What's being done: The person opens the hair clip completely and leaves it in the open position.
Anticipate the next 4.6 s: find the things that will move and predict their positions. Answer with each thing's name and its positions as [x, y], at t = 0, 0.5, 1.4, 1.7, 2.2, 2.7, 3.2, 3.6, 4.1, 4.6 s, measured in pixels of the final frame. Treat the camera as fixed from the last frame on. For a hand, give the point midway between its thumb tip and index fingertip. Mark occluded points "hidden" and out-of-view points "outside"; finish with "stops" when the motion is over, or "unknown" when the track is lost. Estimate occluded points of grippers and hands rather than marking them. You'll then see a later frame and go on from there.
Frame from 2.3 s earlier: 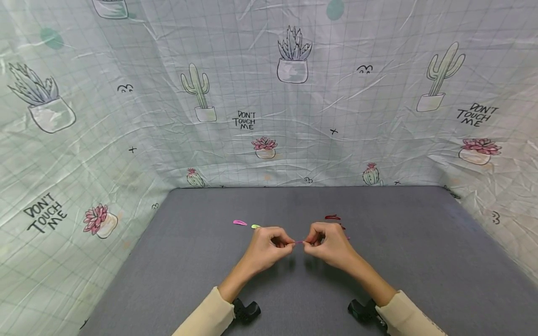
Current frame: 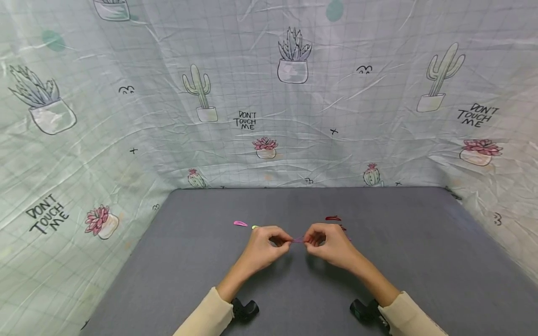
pink hair clip: [298, 241] [299, 236] [302, 209] [303, 213] [303, 218] stops
left hand: [290, 243] [290, 239] [296, 211] [297, 214] [297, 217] [297, 217] [283, 212] [258, 217] [252, 225] [252, 229]
right hand: [304, 245] [305, 240] [308, 212] [310, 216] [309, 219] [309, 219] [297, 213] [272, 223] [261, 228] [262, 230]

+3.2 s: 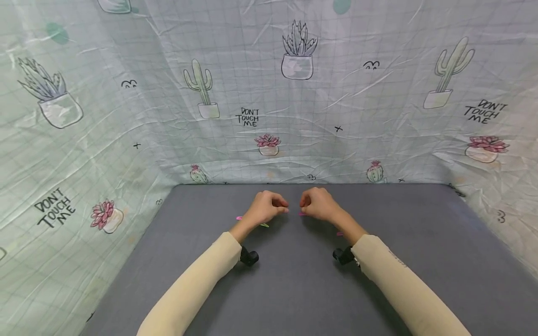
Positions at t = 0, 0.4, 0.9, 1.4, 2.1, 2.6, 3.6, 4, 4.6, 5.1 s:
light green hair clip: [263, 224] [263, 224] [260, 223] [261, 225] [264, 228] [282, 231] [312, 246] [311, 248] stops
left hand: [286, 209] [261, 214] [255, 222] [255, 225] [256, 227] [273, 230] [301, 245] [300, 246] stops
right hand: [300, 210] [275, 219] [264, 225] [265, 227] [268, 228] [286, 230] [314, 246] [313, 249] stops

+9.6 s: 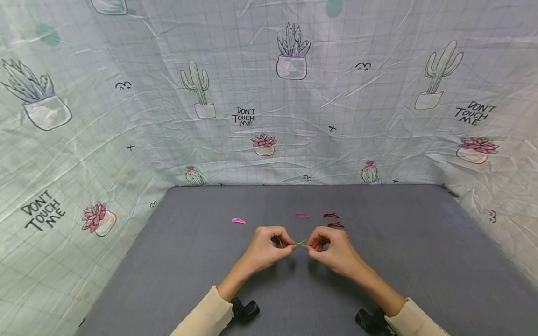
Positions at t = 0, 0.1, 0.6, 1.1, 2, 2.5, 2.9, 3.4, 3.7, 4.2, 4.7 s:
light green hair clip: [301, 244] [301, 244] [301, 243] [303, 240] [305, 219] stops
left hand: [292, 249] [293, 249] [294, 248] [295, 241] [299, 219] [298, 221] [298, 222] [298, 221] [287, 212] [244, 208] [229, 218]
right hand: [307, 249] [307, 249] [307, 250] [308, 245] [311, 221] [311, 221] [310, 222] [310, 222] [309, 215] [277, 215] [248, 216]

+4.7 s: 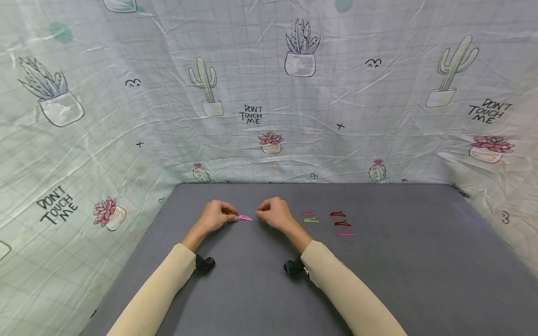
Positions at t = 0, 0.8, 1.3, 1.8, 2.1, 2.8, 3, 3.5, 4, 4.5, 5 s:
pink hair clip: [244, 217] [242, 218] [243, 219] [251, 215] [264, 217] [298, 224] [306, 225] [310, 228] [309, 231] stops
left hand: [236, 216] [238, 218] [237, 219] [244, 216] [257, 217] [293, 224] [300, 226] [304, 229] [303, 232] stops
right hand: [254, 214] [247, 220] [248, 221] [256, 217] [267, 217] [303, 225] [309, 226] [313, 229] [314, 233] stops

